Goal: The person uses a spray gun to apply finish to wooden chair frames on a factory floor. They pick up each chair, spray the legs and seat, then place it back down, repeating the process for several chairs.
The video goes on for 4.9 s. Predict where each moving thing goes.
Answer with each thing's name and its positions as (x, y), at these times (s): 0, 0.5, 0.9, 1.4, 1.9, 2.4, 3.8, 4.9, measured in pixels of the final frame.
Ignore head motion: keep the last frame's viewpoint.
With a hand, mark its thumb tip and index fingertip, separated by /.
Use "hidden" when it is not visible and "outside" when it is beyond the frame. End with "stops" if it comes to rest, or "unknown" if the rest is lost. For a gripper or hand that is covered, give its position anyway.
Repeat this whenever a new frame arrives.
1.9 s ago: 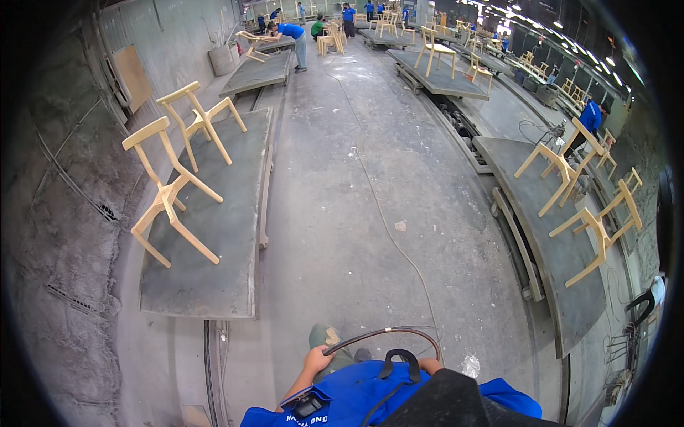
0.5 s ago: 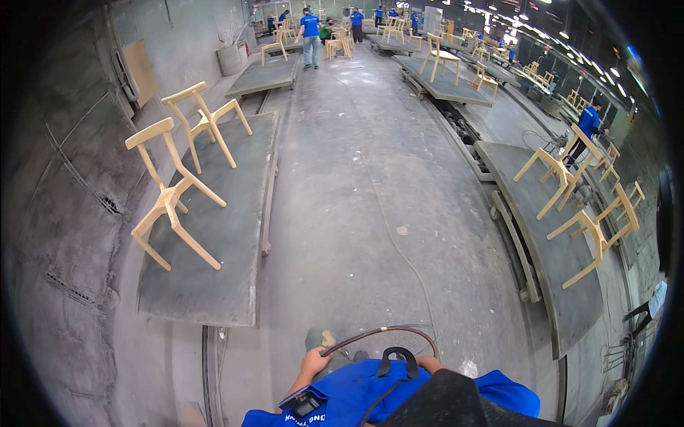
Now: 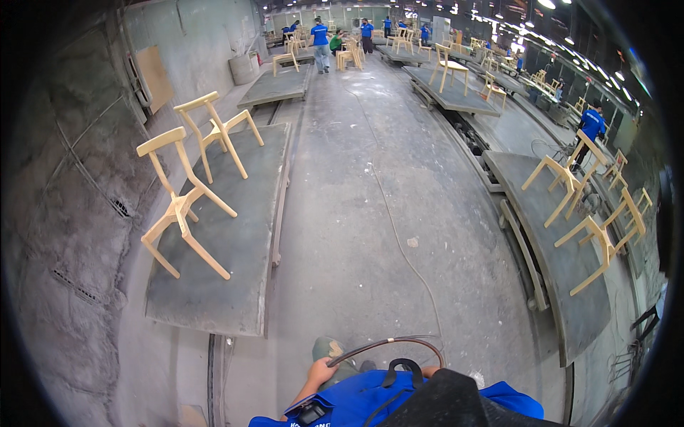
spray gun with hose: (417, 341) (416, 336) (415, 333) (416, 331) (415, 325) (411, 319) (404, 311) (409, 309)
left hand: (340, 364)/(335, 363) (340, 363)/(335, 363) (339, 360)/(334, 360) (340, 354)/(334, 355) (339, 350)/(334, 351) (336, 346)/(331, 347) (326, 340)/(322, 341) (330, 334)/(326, 335)

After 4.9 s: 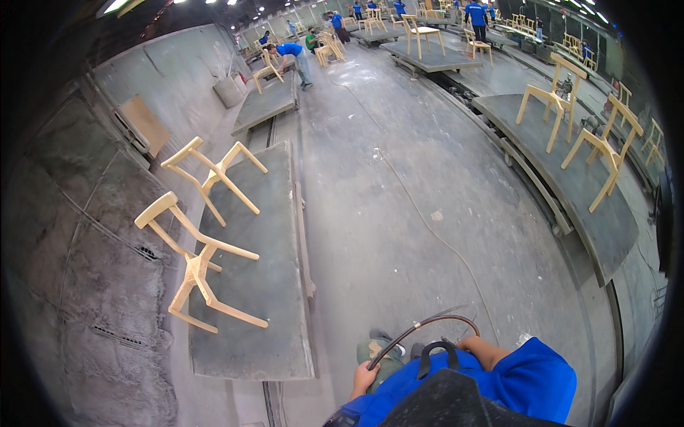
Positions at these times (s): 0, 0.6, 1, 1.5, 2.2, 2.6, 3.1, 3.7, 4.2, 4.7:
spray gun with hose: (454, 317) (456, 315) (456, 311) (457, 309) (464, 310) (459, 301) (456, 298) (455, 296) (442, 315) (446, 314)
left hand: (380, 364)/(376, 365) (381, 357)/(377, 358) (381, 352)/(377, 353) (380, 346)/(375, 348) (383, 338)/(378, 339) (380, 334)/(375, 335) (379, 334)/(375, 335) (377, 330)/(373, 332) (372, 332)/(367, 333) (375, 320)/(370, 321)
right hand: (458, 356)/(460, 351) (459, 355)/(463, 351) (459, 352)/(461, 348) (458, 350)/(462, 347) (459, 351)/(464, 348) (459, 340)/(462, 339) (457, 337)/(461, 335) (459, 336)/(461, 334) (451, 331)/(455, 329) (454, 334)/(456, 332)

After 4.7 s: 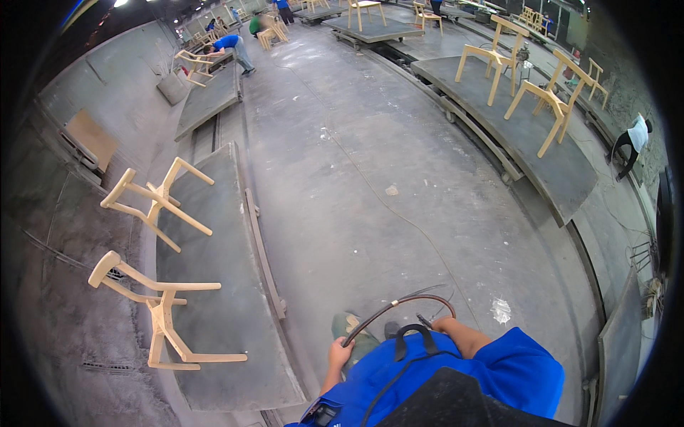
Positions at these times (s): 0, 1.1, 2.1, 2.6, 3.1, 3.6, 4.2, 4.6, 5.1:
spray gun with hose: (425, 320) (427, 319) (411, 308) (408, 302) (405, 296) (411, 296) (412, 292) stops
left hand: (354, 340)/(350, 341) (349, 328)/(346, 328) (341, 331)/(339, 332) (341, 331)/(339, 332) (338, 322)/(336, 324) (341, 317)/(339, 318) (342, 312)/(341, 314) stops
right hand: (436, 336)/(437, 332) (433, 333)/(435, 331) (423, 321)/(425, 319) (425, 316)/(426, 313) (421, 310)/(422, 307) (424, 314)/(426, 310) (424, 310)/(426, 307) stops

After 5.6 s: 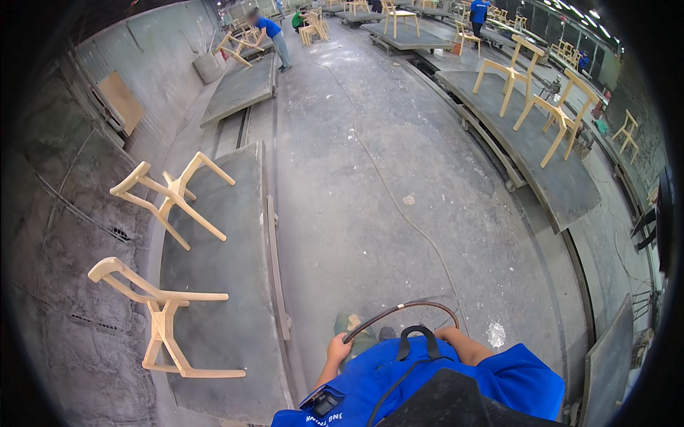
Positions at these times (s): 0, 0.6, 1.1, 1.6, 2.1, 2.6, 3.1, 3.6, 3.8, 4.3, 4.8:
spray gun with hose: (432, 304) (426, 300) (423, 295) (418, 292) (416, 287) (429, 285) (431, 282) (418, 276) (411, 271) (389, 248) (337, 226)
left hand: (355, 338)/(351, 336) (349, 335)/(346, 333) (347, 331)/(345, 330) (343, 332)/(341, 331) (340, 324)/(338, 323) (350, 310)/(347, 309) (352, 303)/(349, 302) (341, 306)/(339, 307) (337, 304)/(335, 305) (325, 284)/(323, 290) (307, 244)/(306, 255)
right hand: (434, 346)/(436, 342) (432, 343)/(434, 339) (429, 338)/(431, 334) (427, 331)/(430, 327) (425, 327)/(428, 323) (429, 328)/(433, 325) (430, 326)/(433, 324) (423, 316)/(428, 314) (420, 311)/(424, 308) (397, 284)/(405, 283) (357, 244)/(367, 244)

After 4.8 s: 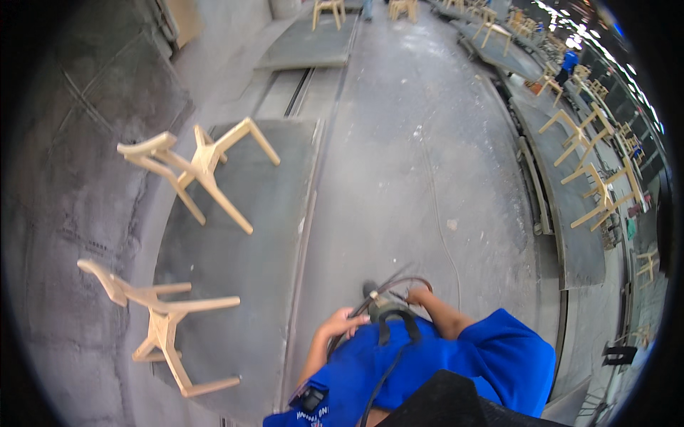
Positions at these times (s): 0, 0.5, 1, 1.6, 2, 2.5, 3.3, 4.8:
spray gun with hose: (395, 286) (330, 229) (270, 206) (232, 276) (234, 286) (236, 284) (250, 278) (246, 296)
left hand: (367, 317)/(359, 325) (334, 269)/(331, 278) (292, 262)/(296, 271) (272, 290)/(286, 295) (270, 298)/(284, 300) (273, 298)/(286, 298) (274, 287)/(286, 289) (255, 301)/(255, 305)
right hand: (403, 302)/(412, 302) (357, 259)/(358, 258) (350, 236)/(356, 238) (289, 258)/(301, 266) (296, 272)/(303, 280) (304, 277)/(305, 282) (354, 220)/(355, 222) (269, 290)/(267, 287)

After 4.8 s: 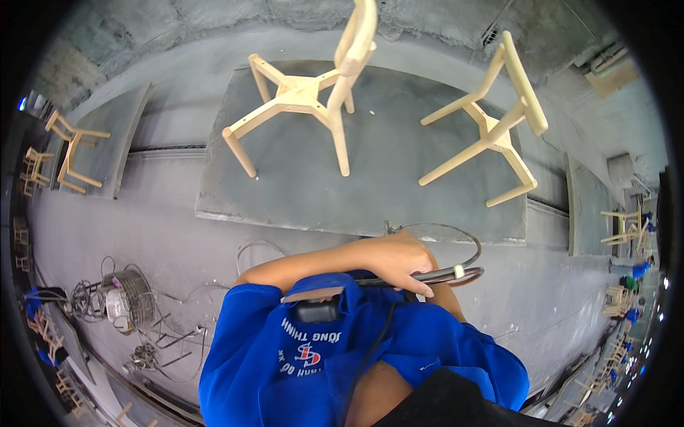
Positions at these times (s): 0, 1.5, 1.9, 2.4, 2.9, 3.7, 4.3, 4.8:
spray gun with hose: (395, 232) (450, 171) (422, 125) (374, 160) (305, 164) (283, 149) (286, 128) (304, 123)
light wooden chair frame: (299, 94) (298, 162) (269, 148) (265, 105) (266, 76) (250, 76) (253, 71) (253, 71)
left hand: (429, 300)/(415, 286) (331, 223)/(303, 210) (193, 115)/(159, 108) (214, 76)/(173, 62) (238, 162)/(232, 162) (230, 153)/(224, 153) (226, 148)/(221, 148) (226, 157)/(221, 158)
right hand: (391, 239)/(390, 231) (465, 164)/(446, 169) (439, 116)/(415, 121) (395, 148)/(378, 155) (311, 150)/(309, 157) (301, 143)/(284, 142) (300, 125)/(282, 129) (309, 124)/(305, 124)

